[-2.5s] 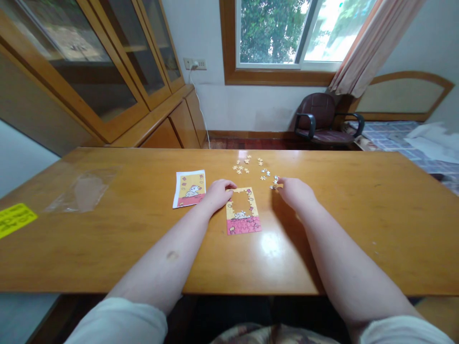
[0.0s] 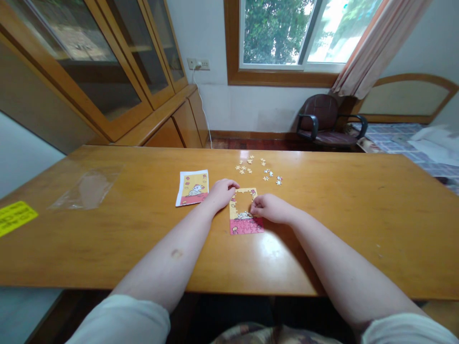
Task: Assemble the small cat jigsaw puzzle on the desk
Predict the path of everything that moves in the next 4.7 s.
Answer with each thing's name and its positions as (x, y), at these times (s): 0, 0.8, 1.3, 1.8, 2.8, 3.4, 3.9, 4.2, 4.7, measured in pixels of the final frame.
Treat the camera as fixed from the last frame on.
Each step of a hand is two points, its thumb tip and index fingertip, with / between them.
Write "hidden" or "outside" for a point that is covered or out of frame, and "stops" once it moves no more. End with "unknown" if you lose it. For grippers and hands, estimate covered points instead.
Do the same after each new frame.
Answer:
white and yellow jigsaw piece: (279, 183) (279, 183) (279, 183) (277, 183) (277, 186) (278, 186) (276, 192) (258, 211) (251, 211)
right hand: (254, 213)/(253, 216) (256, 217)/(255, 222) (257, 215)/(258, 220) (277, 187)/(276, 188) (281, 198)/(280, 189) (279, 188)/(278, 186) (280, 195)/(281, 197) (264, 214)/(262, 213) (256, 212)/(255, 212)

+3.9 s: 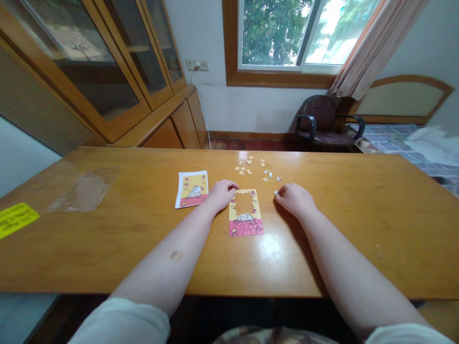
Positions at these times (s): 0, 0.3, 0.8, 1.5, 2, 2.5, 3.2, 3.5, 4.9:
white and yellow jigsaw piece: (275, 193) (257, 212) (251, 212) stops
white jigsaw piece with red marks: (278, 179) (278, 179) (278, 179) (278, 179) (278, 179) (278, 179) (276, 184) (275, 183) (273, 190)
right hand: (279, 196)/(280, 198) (264, 215)/(261, 214) (256, 213)/(254, 213) (259, 221)/(260, 225) (258, 216)/(254, 217) (279, 187)/(281, 179) (278, 186)/(275, 187) (278, 185)/(275, 185) (276, 190)/(274, 191)

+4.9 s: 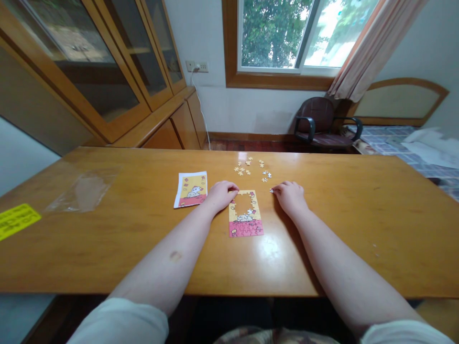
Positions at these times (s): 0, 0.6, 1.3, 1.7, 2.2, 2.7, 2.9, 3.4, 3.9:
white jigsaw piece with red marks: (272, 190) (244, 205) stops
right hand: (274, 191)/(273, 192) (247, 205)/(247, 204) (250, 210)/(242, 211) (250, 211)/(243, 211) (264, 197)/(256, 197) (255, 209)/(246, 210) (256, 209)/(246, 210) (270, 190)/(265, 189) (280, 180)/(277, 178)

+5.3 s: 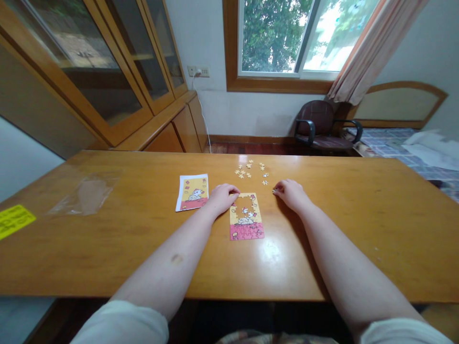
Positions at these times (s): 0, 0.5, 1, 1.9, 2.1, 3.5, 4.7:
white jigsaw piece with dark lines: (274, 190) (253, 213) (249, 217) (248, 218) (248, 217) (246, 216) hidden
right hand: (275, 192)/(276, 191) (255, 217)/(254, 217) (261, 220)/(262, 225) (247, 239)/(248, 219) (247, 238)/(248, 219) (245, 233)/(247, 218) (251, 214)/(245, 213)

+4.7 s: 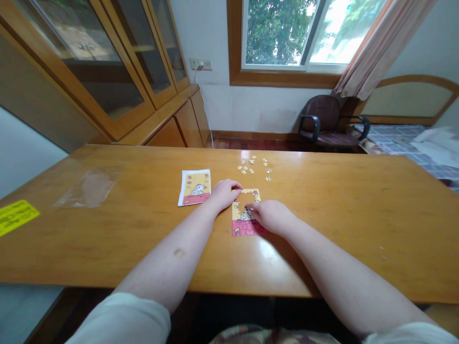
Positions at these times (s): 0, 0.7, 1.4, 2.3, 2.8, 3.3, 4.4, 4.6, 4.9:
yellow and white jigsaw piece: (268, 179) (268, 179) (268, 179) (274, 185) (254, 209) (244, 215) stops
right hand: (253, 210)/(247, 208) (256, 212)/(253, 216) (254, 213)/(249, 213) (274, 186)/(273, 185) (257, 210)/(256, 209) (246, 218)/(245, 218) (240, 244)/(246, 217) (241, 240)/(250, 220) (251, 216)/(251, 218)

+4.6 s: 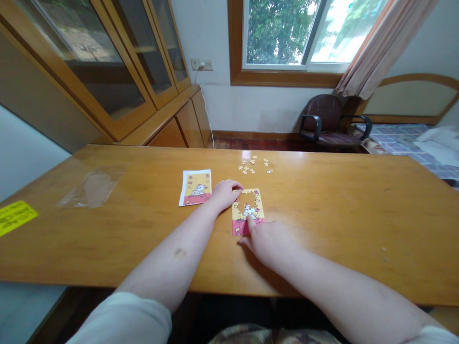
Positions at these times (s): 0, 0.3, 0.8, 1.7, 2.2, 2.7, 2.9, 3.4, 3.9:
right hand: (242, 240)/(251, 220) (252, 217)/(252, 218) (248, 216)/(249, 220) (239, 235)/(245, 228) (236, 236)/(243, 215) (237, 229)/(245, 213) (237, 226)/(244, 214) (274, 185)/(274, 184) (268, 180)/(268, 171)

